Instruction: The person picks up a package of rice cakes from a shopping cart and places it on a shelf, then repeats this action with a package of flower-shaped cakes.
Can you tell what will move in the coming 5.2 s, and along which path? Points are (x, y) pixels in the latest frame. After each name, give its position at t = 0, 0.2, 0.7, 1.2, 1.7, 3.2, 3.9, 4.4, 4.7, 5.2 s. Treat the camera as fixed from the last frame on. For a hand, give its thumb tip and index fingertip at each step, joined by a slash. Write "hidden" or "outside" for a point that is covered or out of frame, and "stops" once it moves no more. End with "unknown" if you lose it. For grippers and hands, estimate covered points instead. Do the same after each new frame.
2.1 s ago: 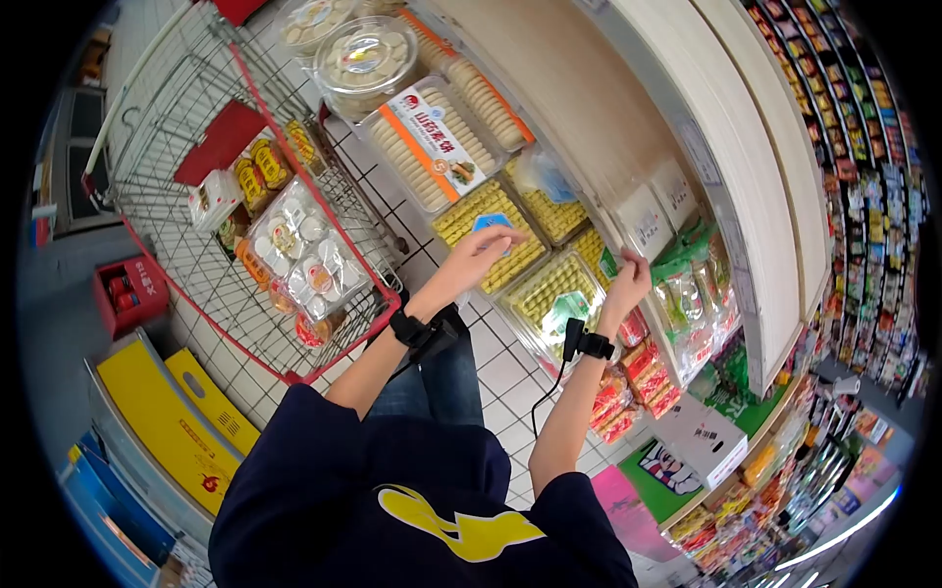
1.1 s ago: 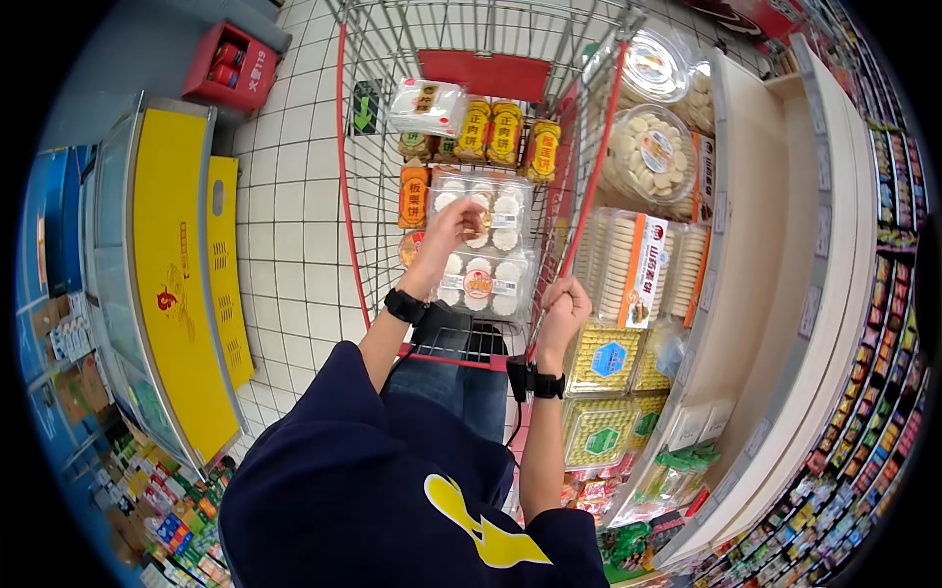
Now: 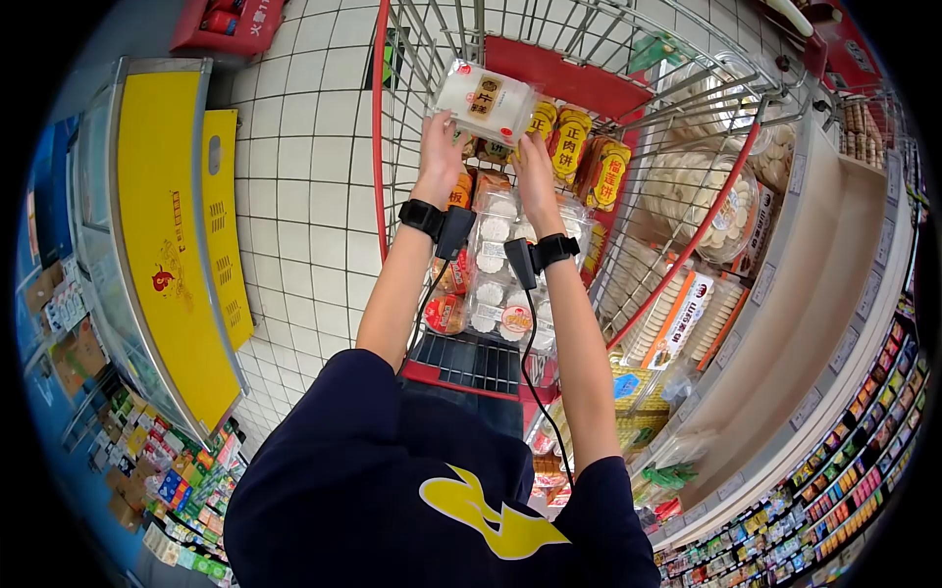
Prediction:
white rice cake package with gold label: (486, 101) (487, 102) (483, 96) (512, 119) (600, 202) (662, 439) (654, 456) (658, 451) (654, 448) (645, 434)
left hand: (448, 108)/(448, 105) (446, 107)/(450, 104) (453, 107)/(447, 104) (469, 129)/(471, 119) (563, 210)/(559, 192) (670, 454)/(672, 442) (663, 475)/(670, 461) (667, 467)/(672, 456) (663, 463)/(669, 451) (654, 447)/(657, 437)
right hand: (523, 134)/(535, 128) (523, 128)/(531, 123) (505, 108)/(507, 114) (548, 153)/(553, 147) (633, 266)/(635, 247) (651, 477)/(657, 470) (643, 484)/(645, 479) (647, 478)/(649, 473) (644, 474)/(645, 469) (635, 458)/(636, 453)

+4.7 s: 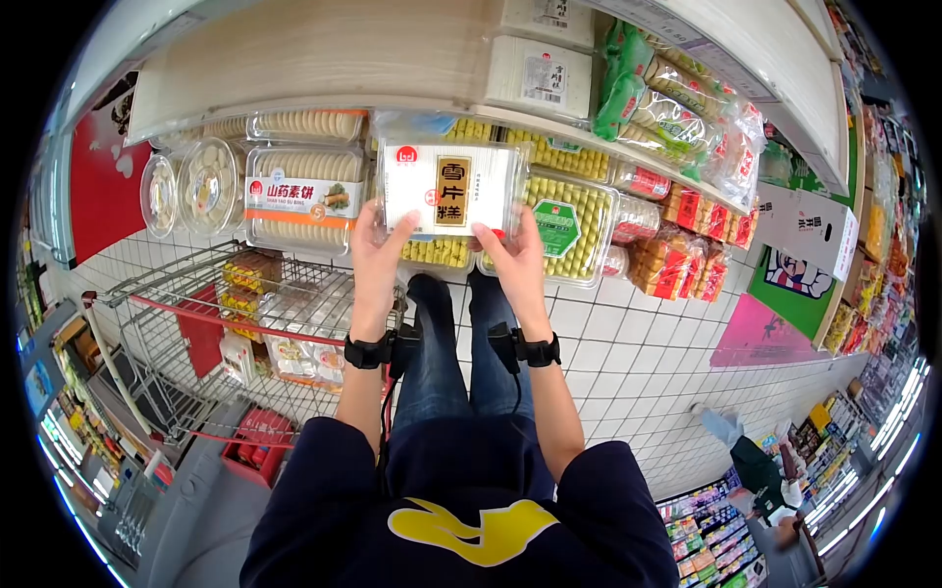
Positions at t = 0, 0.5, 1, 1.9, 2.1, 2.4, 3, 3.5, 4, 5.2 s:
white rice cake package with gold label: (450, 188) (433, 209) (420, 203) (407, 170) (403, 133) (405, 69) (418, 55) stops
left hand: (414, 212)/(403, 192) (400, 229)/(392, 217) (388, 236)/(376, 214) (368, 202)/(361, 182) (359, 166)/(345, 142) (354, 103)/(343, 79) (371, 82)/(367, 63) (386, 95)/(358, 68) (254, 220)/(237, 190) (237, 392)/(239, 387)
right hand: (480, 223)/(494, 204) (458, 239)/(471, 221) (443, 234)/(455, 218) (435, 200)/(452, 178) (436, 163)/(458, 140) (444, 97)/(462, 74) (439, 84)/(446, 90) (411, 111)/(451, 85) (318, 173)/(333, 129) (233, 373)/(233, 347)

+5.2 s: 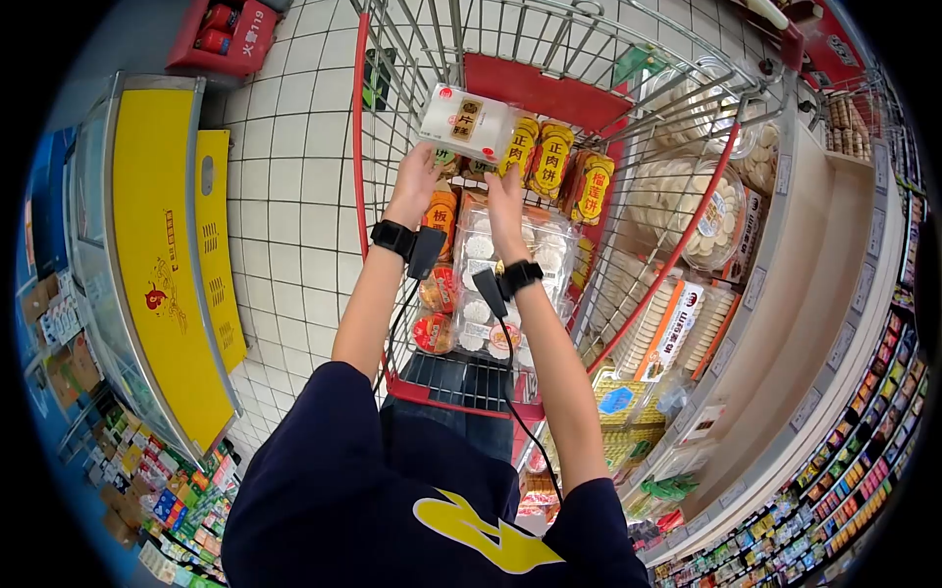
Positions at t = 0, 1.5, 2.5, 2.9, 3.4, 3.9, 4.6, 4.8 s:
white rice cake package with gold label: (467, 122) (572, 196) (690, 403) (691, 445) (704, 443) (717, 434) (726, 417) (725, 420)
left hand: (432, 139)/(438, 140) (521, 215)/(512, 201) (677, 418)/(679, 404) (687, 447)/(691, 439) (705, 442)/(712, 429) (723, 433)/(731, 422) (728, 412)/(736, 404) (715, 415)/(722, 410)
right hand: (491, 168)/(518, 158) (602, 247)/(613, 224) (685, 442)/(704, 427) (680, 474)/(688, 465) (688, 473)/(695, 470) (700, 458)/(708, 455) (709, 437)/(711, 436) (698, 436)/(702, 435)

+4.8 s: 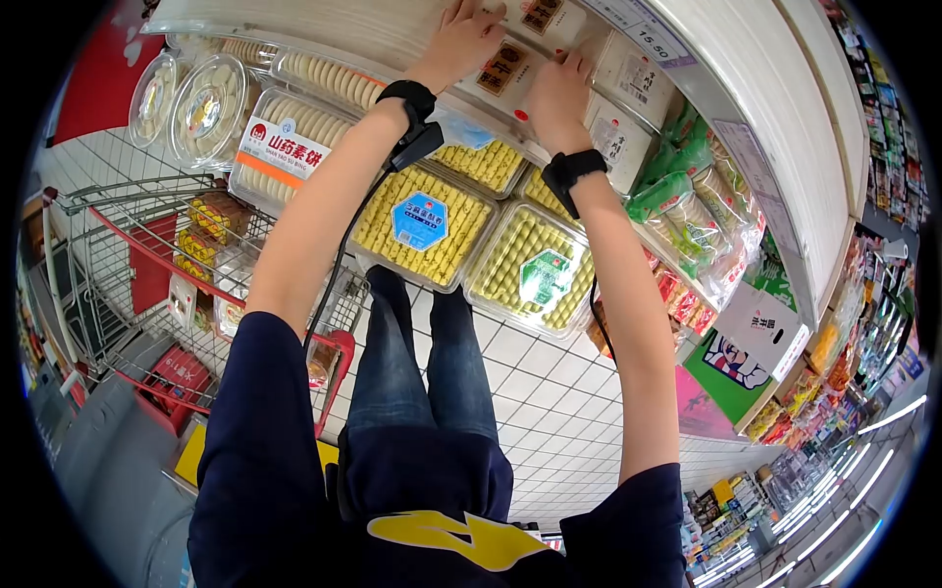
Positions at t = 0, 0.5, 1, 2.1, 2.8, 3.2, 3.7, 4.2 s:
white rice cake package with gold label: (183, 298) (183, 298) (183, 298) (183, 298) (181, 302) (186, 297) (194, 295) (167, 341)
left hand: (494, 43)/(494, 26) (486, 51)/(492, 20) (447, 89)/(456, 59) (154, 365)/(150, 349) (168, 343)/(175, 338) (175, 330)/(179, 328) (178, 331)/(182, 327) (160, 387)/(162, 382)
right hand: (542, 80)/(549, 70) (546, 86)/(553, 74) (533, 123)/(551, 92) (172, 297)/(168, 282) (164, 306)/(179, 291) (169, 308)/(184, 297) (184, 302)/(192, 288) (160, 351)/(163, 334)

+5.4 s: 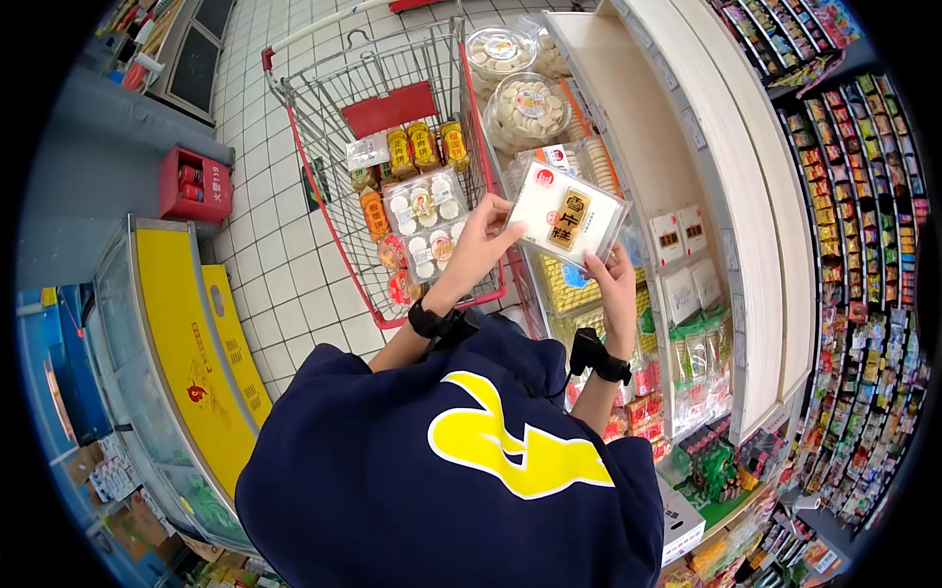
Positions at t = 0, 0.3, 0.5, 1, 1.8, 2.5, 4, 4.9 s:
white rice cake package with gold label: (567, 216) (599, 229) (622, 243) (672, 260) (673, 238) stops
left hand: (524, 222)/(517, 212) (557, 229)/(549, 217) (585, 237)/(580, 225) (655, 241)/(655, 228) (650, 218)/(653, 209) (621, 208)/(631, 201) (346, 162)/(345, 161) (357, 161)/(354, 166)
right hand: (589, 250)/(594, 235) (612, 264)/(617, 249) (631, 277)/(635, 262) (667, 290)/(668, 288) (678, 265)/(678, 263) (659, 242)/(658, 232) (392, 153)/(395, 152) (388, 155)/(398, 152)

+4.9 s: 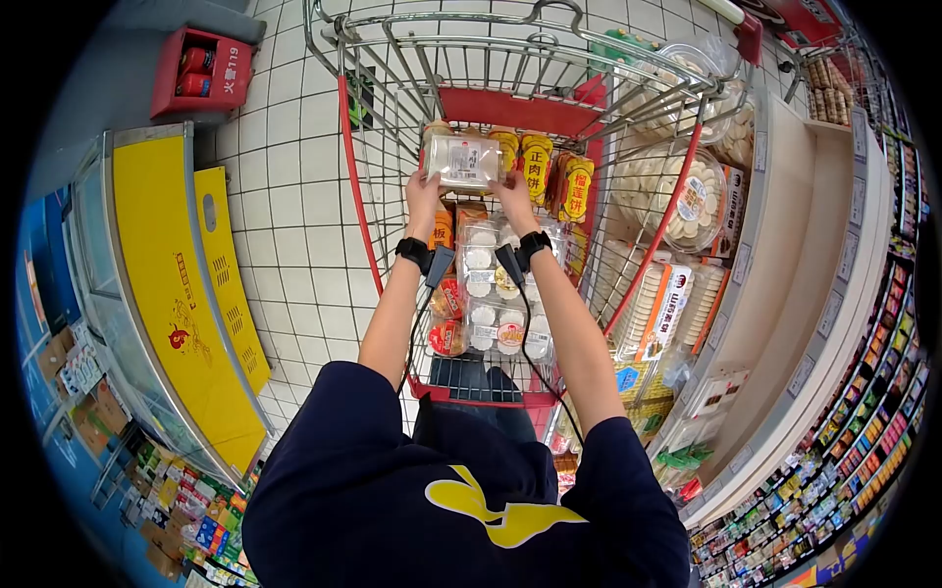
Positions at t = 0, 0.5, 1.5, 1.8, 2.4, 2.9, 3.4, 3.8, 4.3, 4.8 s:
clear cake package with white barcode label: (462, 160) (489, 199) (657, 504) (658, 531) (640, 541) (633, 541) (638, 531) (657, 503) (682, 466) (693, 439)
left hand: (437, 169)/(429, 165) (450, 223)/(445, 208) (618, 537)/(624, 524) (632, 553)/(642, 542) (629, 554)/(638, 544) (624, 552)/(632, 543) (632, 548)/(639, 539) (657, 511)/(666, 503) (688, 471)/(687, 464) (699, 439)/(705, 423)
right hand: (488, 177)/(501, 172) (527, 234)/(541, 207) (655, 534)/(681, 510) (648, 554)/(667, 538) (626, 562)/(641, 549) (620, 560)/(633, 550) (625, 550)/(633, 535) (641, 522)/(649, 510) (669, 483)/(674, 477) (679, 458)/(686, 454)

